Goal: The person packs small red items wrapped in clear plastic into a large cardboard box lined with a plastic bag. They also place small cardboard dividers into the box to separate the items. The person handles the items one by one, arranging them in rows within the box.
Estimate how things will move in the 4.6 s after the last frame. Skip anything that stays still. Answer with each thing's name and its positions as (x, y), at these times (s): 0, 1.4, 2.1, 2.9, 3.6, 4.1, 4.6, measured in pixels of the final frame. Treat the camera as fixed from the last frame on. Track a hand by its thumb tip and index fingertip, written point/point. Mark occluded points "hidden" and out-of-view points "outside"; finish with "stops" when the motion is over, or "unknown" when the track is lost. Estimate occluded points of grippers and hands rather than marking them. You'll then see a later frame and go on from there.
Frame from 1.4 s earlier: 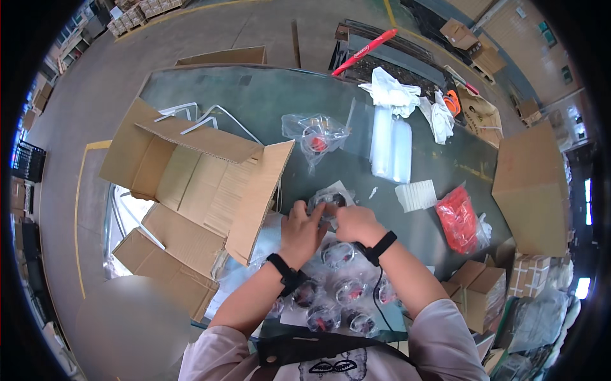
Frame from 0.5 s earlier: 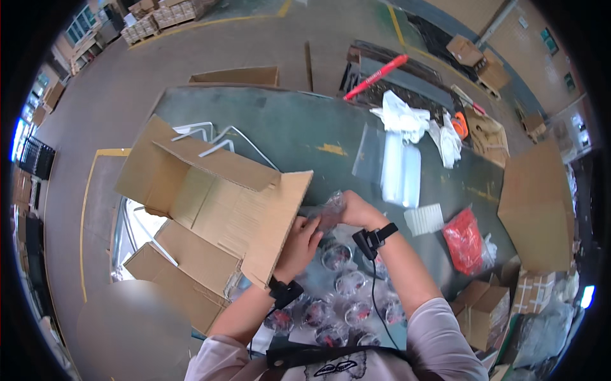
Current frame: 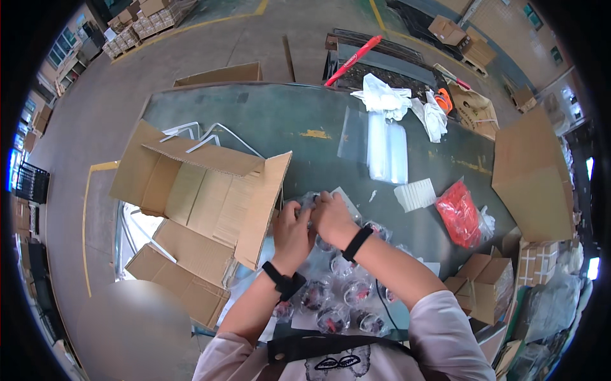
bagged metal part with red insert: (308, 208) (336, 258) (275, 299) hidden hidden hidden hidden
bagged metal part with red insert: (370, 323) (370, 323) (368, 318) outside (435, 361) stops
bagged metal part with red insert: (331, 321) (331, 321) (330, 301) (352, 312) (451, 370) (425, 372) (419, 365)
bagged metal part with red insert: (314, 295) (314, 295) (314, 295) (415, 354) (459, 371) stops
left hand: (311, 224)/(309, 214) (342, 259)/(344, 227) (316, 319)/(325, 307) (353, 329)/(356, 310) outside/(454, 379) (445, 373)/(440, 370) outside
right hand: (317, 222)/(320, 219) (404, 297)/(401, 276) (382, 337)/(377, 327) outside (441, 380)/(438, 372) (456, 366)/(454, 366) (440, 369)/(442, 367)

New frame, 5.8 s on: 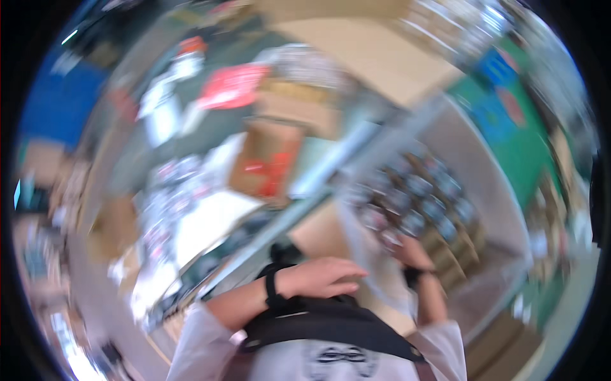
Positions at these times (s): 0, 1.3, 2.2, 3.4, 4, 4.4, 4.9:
bagged metal part with red insert: hidden (183, 213) (472, 227) (475, 233) stops
bagged metal part with red insert: hidden (170, 231) (441, 239) (415, 263) hidden hidden hidden
left hand: (349, 286)/(358, 273) (185, 245)/(177, 234) (417, 257)/(414, 243) (401, 277)/(406, 252) (204, 232)/(195, 223) (175, 233)/(165, 222) (182, 226)/(180, 214)
right hand: (394, 245)/(395, 241) (186, 227)/(190, 216) (466, 230)/(473, 230) (453, 246)/(456, 242) (488, 211)/(488, 207) (197, 190)/(195, 173) (193, 177)/(180, 163)

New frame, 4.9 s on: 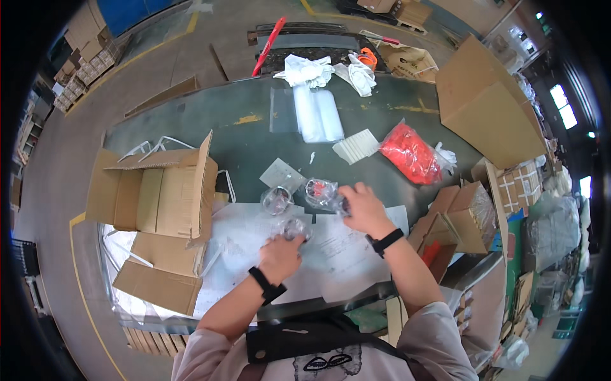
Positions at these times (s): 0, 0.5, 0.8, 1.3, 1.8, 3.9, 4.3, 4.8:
bagged metal part with red insert: (346, 203) (396, 281) (462, 358) (429, 346) stops
bagged metal part with red insert: (296, 230) (292, 257) (372, 299) (479, 337) (449, 355) hidden hidden hidden
bagged metal part with red insert: (319, 192) (319, 192) (366, 247) (478, 309) (468, 345) hidden hidden (465, 338)
bagged metal part with red insert: (277, 199) hidden hidden hidden hidden (272, 205) (285, 200) (468, 353)
left hand: (298, 258)/(297, 240) (291, 254)/(287, 239) (347, 278)/(347, 265) (478, 336)/(477, 316) (457, 360)/(458, 347) (314, 235)/(299, 219) (308, 205)/(301, 192) (389, 326)/(386, 315)
right hand: (348, 217)/(341, 192) (390, 307)/(393, 283) (461, 360)/(457, 358) (423, 346)/(432, 344) (469, 345)/(465, 342) (492, 341)/(489, 335) (418, 325)/(414, 312) (466, 354)/(469, 354)

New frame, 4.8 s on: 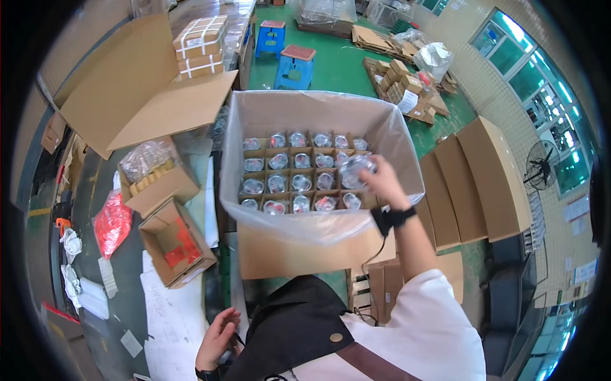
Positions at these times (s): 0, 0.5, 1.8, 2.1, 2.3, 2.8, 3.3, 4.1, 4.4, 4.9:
large cardboard box: (119, 81) (119, 81) (119, 81) (119, 81) (119, 81) (115, 87) (124, 85) (84, 140) (77, 203) (80, 261)
flattened small carton: hidden hidden hidden hidden hidden hidden hidden (40, 167) (40, 167) (62, 264)
bagged metal part with red insert: (356, 172) (365, 191) hidden hidden hidden hidden hidden hidden hidden hidden
left hand: (233, 323)/(233, 309) (265, 323)/(264, 322) (273, 314)/(270, 316) (273, 308)/(269, 307) (222, 315)/(217, 306) outside outside (65, 279)/(73, 278) (44, 260)/(42, 266) (85, 346)/(72, 337)
right hand: (359, 173)/(368, 160) (369, 189)/(370, 189) (385, 287)/(385, 290) (385, 252)/(381, 252) (338, 240)/(321, 234) (71, 89)/(78, 79) (68, 117)/(73, 109) (50, 196)/(57, 188) (79, 269)/(73, 256) (81, 292)/(76, 268)

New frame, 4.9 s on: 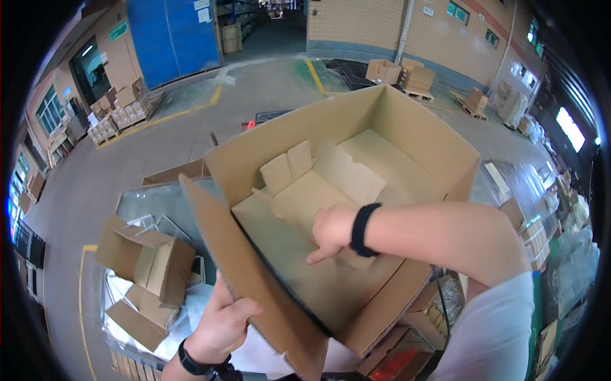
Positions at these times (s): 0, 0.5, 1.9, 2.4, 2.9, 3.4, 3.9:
large cardboard box: (329, 219) (319, 220) (305, 246) stops
flattened small carton: (320, 190) (375, 30) hidden hidden hidden hidden hidden
flat cardboard sheet: (315, 271) (315, 271) (361, 171) (417, 102) (423, 116) stops
translucent plastic box liner: hidden hidden (262, 284) (331, 224) (290, 242) (285, 245) (264, 248)
cardboard divider grid: hidden hidden hidden hidden (243, 217) (243, 217) (292, 252)
left hand: (257, 309)/(246, 257) (212, 306)/(212, 266) (207, 286)/(215, 228) (312, 294)/(325, 271) (186, 210)/(184, 207) (255, 320)/(258, 318) outside
right hand: (312, 261)/(334, 241) (427, 30)/(418, 38) (372, 278)/(375, 266) (443, 139)/(440, 122) (269, 238)/(272, 226) (281, 246)/(296, 244) (321, 331)/(315, 331)

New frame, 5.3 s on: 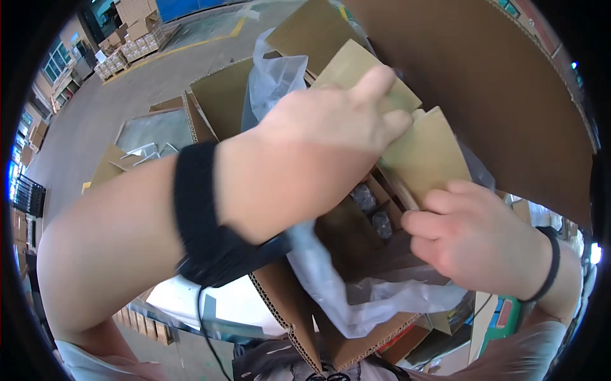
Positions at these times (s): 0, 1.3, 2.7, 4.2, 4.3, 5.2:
large cardboard box: (325, 219) (286, 154) (429, 184) (492, 212) stops
cardboard divider grid: (401, 138) hidden (332, 134) hidden hidden hidden
bagged metal piston: hidden hidden outside (287, 308) (287, 308) (300, 311)
left hand: (361, 145)/(391, 123) (275, 280)/(283, 239) (285, 148)/(317, 161) (278, 290)/(287, 289) (277, 290)/(285, 286) (288, 308)/(291, 299)
right hand: (447, 259)/(450, 251) (315, 147)/(316, 144) outside (294, 324)/(298, 320) (294, 323)/(298, 318) (324, 320)/(338, 311)

